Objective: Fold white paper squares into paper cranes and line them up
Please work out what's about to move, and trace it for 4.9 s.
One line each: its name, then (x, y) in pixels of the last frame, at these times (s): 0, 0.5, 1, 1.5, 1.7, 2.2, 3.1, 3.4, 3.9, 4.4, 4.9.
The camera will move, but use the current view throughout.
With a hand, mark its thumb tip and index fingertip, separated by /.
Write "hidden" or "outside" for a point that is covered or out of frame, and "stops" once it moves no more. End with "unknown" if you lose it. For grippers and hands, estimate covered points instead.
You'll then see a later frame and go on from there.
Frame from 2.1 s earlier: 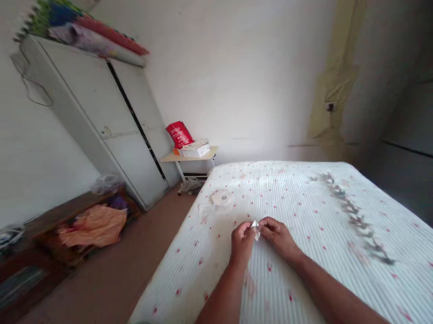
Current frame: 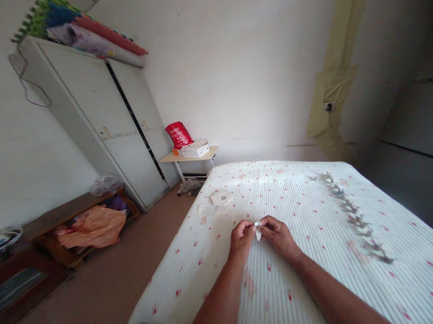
partly folded white paper crane: (258, 230) (259, 230) (259, 232) (258, 232) (258, 233) (258, 234) (262, 235) stops
left hand: (256, 226)/(256, 229) (254, 225)/(257, 227) (256, 229)/(254, 230) (256, 229)/(254, 229) (256, 229)/(254, 230) (257, 233)/(255, 231) (257, 238)/(258, 223) (255, 238)/(261, 226) (257, 238)/(261, 240) stops
right hand: (258, 226)/(260, 230) (258, 225)/(261, 229) (258, 227)/(260, 231) (258, 227)/(260, 231) (258, 226)/(258, 230) (258, 225)/(259, 232) (265, 227)/(267, 231) (269, 229)/(269, 234) (269, 229)/(269, 230) stops

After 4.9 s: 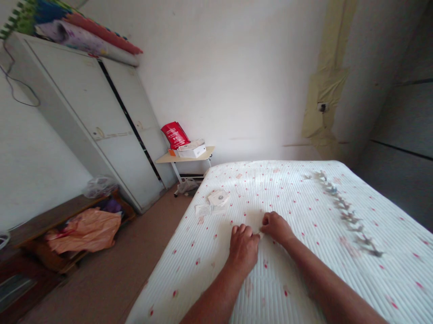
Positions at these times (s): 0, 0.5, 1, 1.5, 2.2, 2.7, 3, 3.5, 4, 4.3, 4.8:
left hand: (257, 238)/(260, 240) (257, 239)/(261, 239) (257, 239)/(260, 240) (252, 243)/(257, 243) (254, 234)/(252, 232) (245, 238)/(248, 233) (254, 235)/(251, 235) (255, 240)/(251, 238) stops
right hand: (265, 228)/(265, 227) (264, 231)/(265, 228) (271, 228)/(268, 226) (264, 232)/(258, 230) (263, 231)/(258, 230) (264, 232)/(258, 230) (264, 232)/(257, 231) (264, 235)/(260, 231) (267, 235)/(261, 231) (264, 237)/(260, 232) (261, 229)/(260, 229)

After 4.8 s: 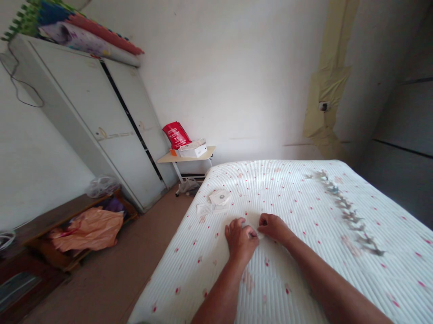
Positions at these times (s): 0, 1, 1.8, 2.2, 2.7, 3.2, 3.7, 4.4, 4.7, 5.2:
partly folded white paper crane: (259, 235) (259, 235) (258, 235) (260, 236) (261, 234) (261, 233) (258, 234) (259, 228) (258, 224) (258, 223)
left hand: (254, 237)/(255, 237) (254, 238)/(255, 238) (255, 237)/(255, 239) (253, 238)/(255, 239) (251, 240)/(254, 240) (254, 242)/(255, 239) (252, 239)/(254, 237) (255, 233)/(255, 220) stops
right hand: (263, 228)/(262, 228) (265, 235)/(261, 228) (261, 229)/(260, 226) (265, 228)/(263, 229) (270, 226)/(268, 227) (271, 234)/(258, 229) (264, 230)/(262, 231) (260, 226)/(260, 227) (259, 219)/(261, 220) (259, 220)/(262, 224)

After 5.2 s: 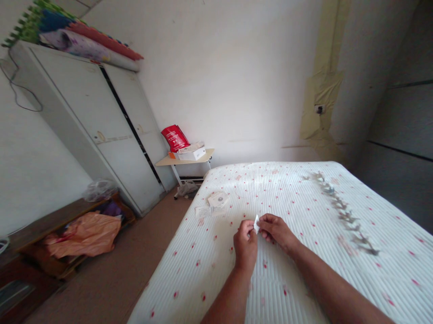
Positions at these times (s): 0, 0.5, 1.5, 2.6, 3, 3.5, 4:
right hand: (257, 222)/(261, 226) (261, 228)/(260, 226) (255, 229)/(257, 230) (257, 233)/(253, 226) stops

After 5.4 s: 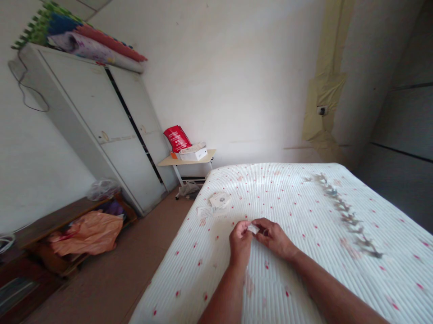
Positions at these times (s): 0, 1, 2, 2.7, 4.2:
left hand: (250, 231)/(251, 224) (250, 230)/(251, 224) (252, 230)/(254, 232) (254, 234)/(256, 238) (255, 234)/(258, 235)
right hand: (257, 234)/(252, 226) (257, 230)/(253, 229) (256, 231)/(256, 232) (257, 233)/(258, 233) (258, 229)/(260, 232)

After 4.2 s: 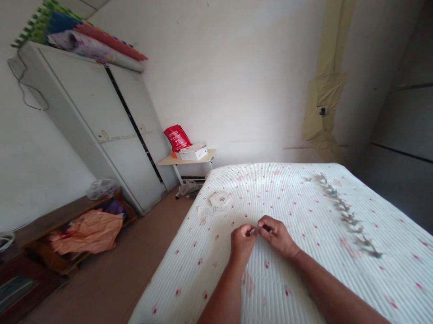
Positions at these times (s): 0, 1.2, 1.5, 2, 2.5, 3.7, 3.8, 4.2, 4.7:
left hand: (254, 234)/(258, 234) (252, 225)/(254, 225) (251, 224)/(254, 224) (252, 225)/(255, 226) (253, 226)/(254, 228) (254, 234)/(253, 224) (255, 235)/(253, 222) (253, 236)/(253, 218) (255, 234)/(250, 216)

